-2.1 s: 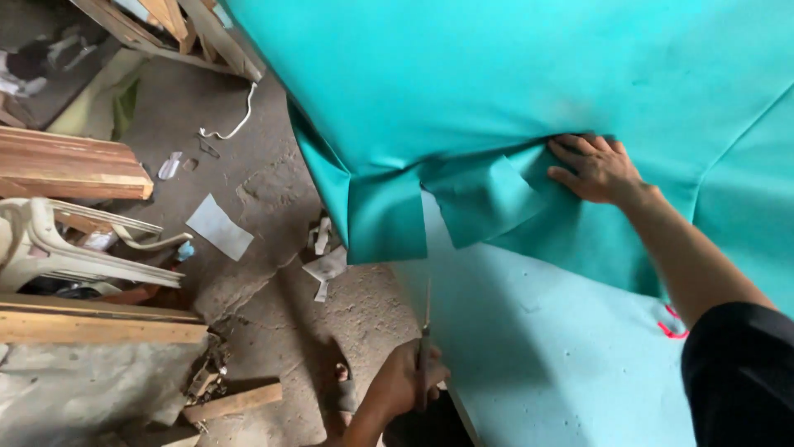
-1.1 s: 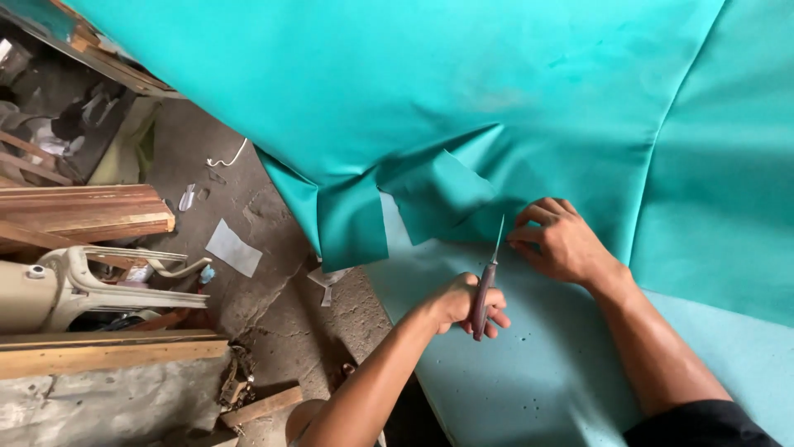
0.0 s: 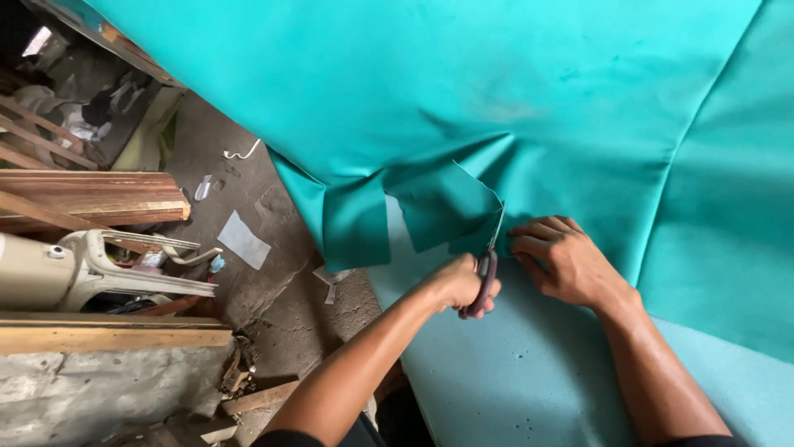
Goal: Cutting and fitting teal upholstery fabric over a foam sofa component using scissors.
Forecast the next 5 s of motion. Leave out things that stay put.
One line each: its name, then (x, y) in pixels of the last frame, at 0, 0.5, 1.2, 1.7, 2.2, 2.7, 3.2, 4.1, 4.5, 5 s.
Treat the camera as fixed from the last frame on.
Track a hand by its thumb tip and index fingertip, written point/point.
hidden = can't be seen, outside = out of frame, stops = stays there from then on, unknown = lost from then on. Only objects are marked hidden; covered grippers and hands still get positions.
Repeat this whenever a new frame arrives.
scissors with maroon handles: (490, 255) (501, 223) (507, 203) (403, 321) (395, 337) (398, 347) (404, 339) (611, 254) (605, 244) (611, 217)
teal upholstery fabric: (515, 124) (506, 130) (524, 119) (498, 95) (497, 81) (538, 79) (524, 75) (614, 74) (606, 71) (613, 65)
left hand: (498, 292)/(492, 293) (507, 256)/(503, 262) (514, 230)/(509, 227) (422, 356)/(424, 347) (400, 370)/(411, 356) (411, 382)/(416, 368) (416, 377)/(425, 355) (628, 291)/(617, 310) (622, 280)/(609, 292) (627, 253)/(615, 264)
right hand: (519, 258)/(515, 255) (526, 257)/(514, 251) (525, 258)/(519, 252) (526, 182)/(533, 155) (543, 144)/(547, 117) (613, 140)/(628, 119) (606, 145)/(628, 112) (622, 231)/(629, 228) (616, 233)/(624, 226) (631, 234)/(633, 227)

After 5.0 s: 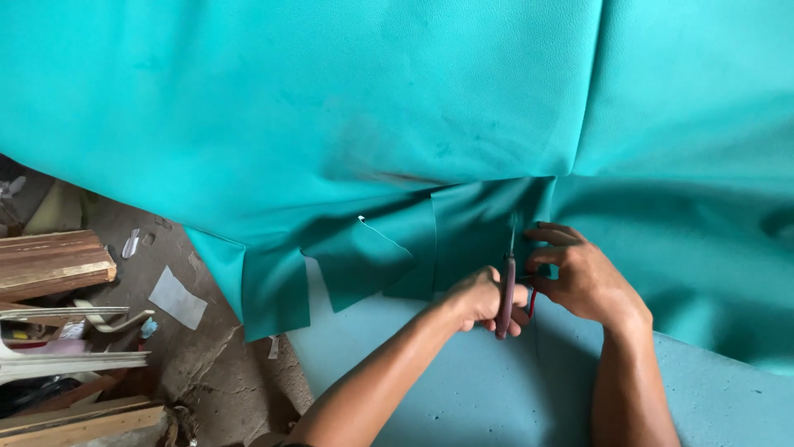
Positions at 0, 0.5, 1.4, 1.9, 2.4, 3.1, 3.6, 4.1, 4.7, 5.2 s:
scissors with maroon handles: (510, 267) (517, 247) (468, 323) (433, 321) (423, 357) (399, 373) (449, 379) (453, 372) (442, 373) (583, 338)
teal upholstery fabric: (471, 143) (472, 144) (388, 166) (415, 181) (404, 210) (557, 160) (523, 105) (493, 94) (550, 116) (578, 125)
left hand: (526, 304)/(519, 313) (541, 272)/(537, 282) (471, 367)/(465, 348) (452, 365)/(461, 346) (435, 419)/(445, 365) (435, 380)/(428, 371) (453, 389)/(437, 380) (457, 387)/(444, 385) (459, 379)/(432, 364) (620, 377)/(595, 377)
right hand: (530, 282)/(531, 275) (528, 283)/(537, 277) (526, 256)/(529, 238) (521, 237)/(521, 214) (634, 442)/(666, 400) (615, 290)/(626, 243) (587, 169)/(607, 145) (583, 185)/(547, 141) (590, 298)/(601, 255) (612, 283)/(620, 275)

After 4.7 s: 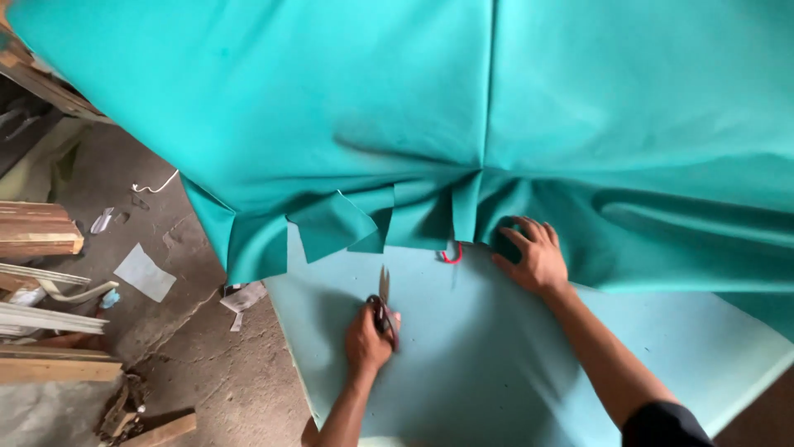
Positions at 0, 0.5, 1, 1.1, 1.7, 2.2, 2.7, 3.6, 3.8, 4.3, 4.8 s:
scissors with maroon handles: (385, 308) (484, 281) (496, 273) (497, 271) (496, 250) (499, 223) (495, 216) (426, 298) (423, 299) (428, 296) (456, 285)
teal upholstery fabric: (465, 124) (483, 134) (486, 137) (487, 140) (487, 139) (485, 130) (481, 124) (451, 110) (462, 121) (467, 115) (493, 132)
left hand: (397, 312)/(378, 302) (503, 302)/(492, 315) (515, 292)/(510, 302) (514, 295)/(512, 307) (512, 269)/(505, 274) (513, 242)/(505, 243) (507, 236)/(500, 237) (455, 310)/(452, 305) (450, 310)/(449, 306) (452, 315)/(452, 310) (476, 312)/(474, 315)
right hand: (492, 258)/(501, 229) (508, 250)/(513, 245) (510, 253)/(515, 250) (512, 252)/(517, 250) (523, 246)/(524, 246) (528, 242)/(528, 242) (522, 242)/(524, 243) (508, 187)/(512, 163) (521, 187)/(523, 161) (565, 182)/(566, 171) (561, 286)/(567, 264)

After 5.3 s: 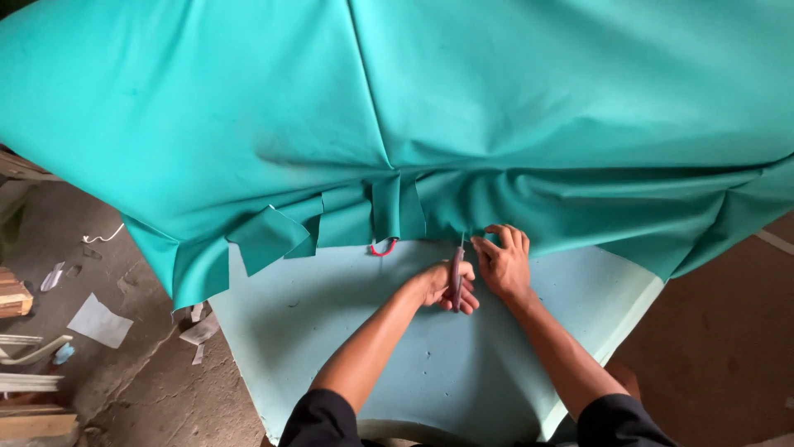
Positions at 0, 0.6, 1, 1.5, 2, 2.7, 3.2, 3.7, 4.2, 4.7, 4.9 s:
scissors with maroon handles: (458, 263) (464, 252) (463, 236) (464, 213) (464, 206) (404, 314) (392, 318) (393, 318) (397, 313) stops
teal upholstery fabric: (391, 122) (390, 121) (387, 116) (388, 116) (391, 107) (386, 134) (369, 161) (404, 153) (397, 132) (396, 115) (398, 115)
left hand: (477, 277)/(473, 292) (477, 270)/(474, 276) (478, 252)/(475, 257) (481, 224)/(475, 227) (476, 221)/(472, 222) (426, 331)/(427, 323) (416, 329)/(422, 323) (421, 332)/(424, 326) (421, 329)/(426, 323) (423, 323)/(427, 320) (423, 321)/(427, 320)
right hand: (476, 245)/(474, 242) (482, 246)/(476, 240) (483, 250)/(475, 241) (479, 245)/(474, 240) (479, 242)/(476, 238) (525, 153)/(532, 162) (531, 138)/(538, 138) (617, 276)/(651, 282) (621, 219)/(651, 212) (548, 187)/(559, 167) (544, 195)/(551, 179)

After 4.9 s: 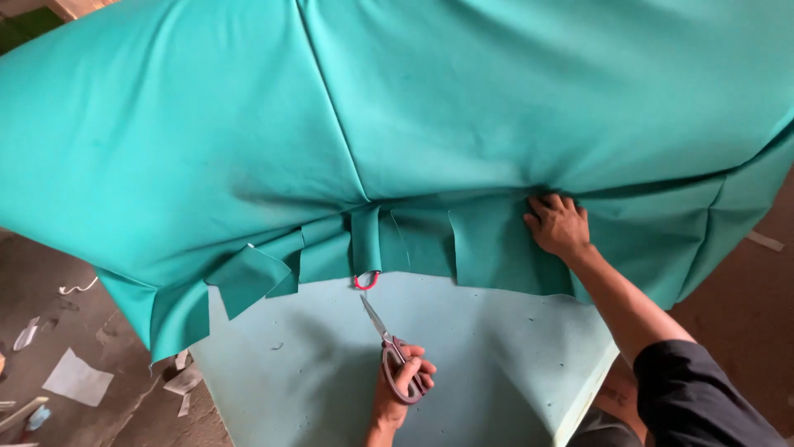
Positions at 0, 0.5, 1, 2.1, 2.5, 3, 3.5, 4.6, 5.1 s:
scissors with maroon handles: (388, 344) (465, 357) (524, 343) (525, 278) (517, 261) (516, 238) (520, 250) (422, 346) (422, 353)
teal upholstery fabric: (375, 147) (378, 158) (393, 165) (380, 164) (379, 157) (374, 149) (370, 153) (381, 151) (397, 147)
left hand: (417, 356)/(421, 353) (487, 377)/(487, 376) (550, 371)/(545, 383) (543, 300)/(540, 307) (536, 278)/(532, 282) (532, 256)/(528, 257) (539, 270)/(533, 276) (444, 362)/(451, 361) (441, 370)/(447, 368)
right hand: (526, 214)/(531, 197) (518, 254)/(521, 214) (536, 288)/(535, 285) (545, 280)/(540, 284) (548, 274)/(544, 278) (549, 273)/(546, 276) (551, 261)/(548, 254) (514, 210)/(512, 188) (514, 213)/(510, 191)

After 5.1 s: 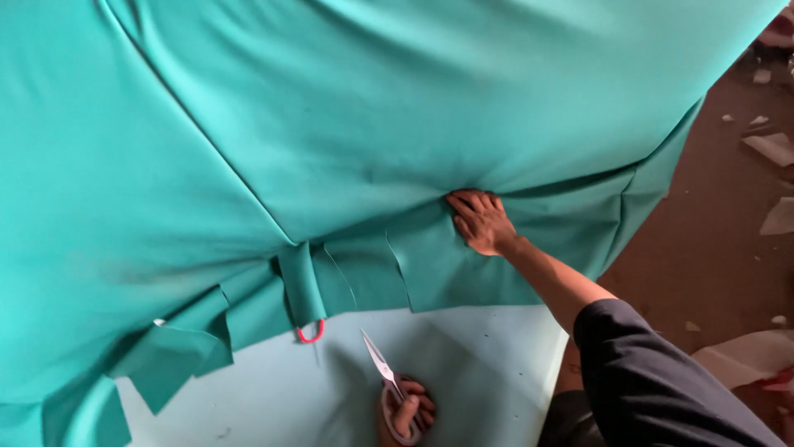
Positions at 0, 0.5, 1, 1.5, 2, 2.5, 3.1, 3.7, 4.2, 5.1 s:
scissors with maroon handles: (391, 382) (386, 382) (508, 383) (597, 373) (594, 338) (584, 301) (576, 276) (571, 267) (572, 280) (572, 280)
teal upholstery fabric: (316, 168) (326, 191) (327, 213) (337, 207) (332, 200) (327, 201) (336, 201) (328, 198) (321, 179) (336, 174)
left hand: (414, 396)/(419, 390) (411, 393)/(417, 389) (539, 411)/(532, 395) (632, 397)/(628, 410) (621, 364)/(619, 371) (615, 326)/(610, 335) (595, 289)/(591, 295) (594, 282)/(593, 289) (595, 293)/(592, 301) (600, 298)/(598, 308)
right hand: (455, 219)/(447, 196) (591, 272)/(609, 276) (589, 275)/(589, 285) (589, 287)/(594, 287) (585, 294)/(596, 289) (591, 303)/(600, 301) (605, 303)/(609, 304) (601, 224)/(632, 229) (554, 219)/(538, 201) (563, 220)/(553, 198)

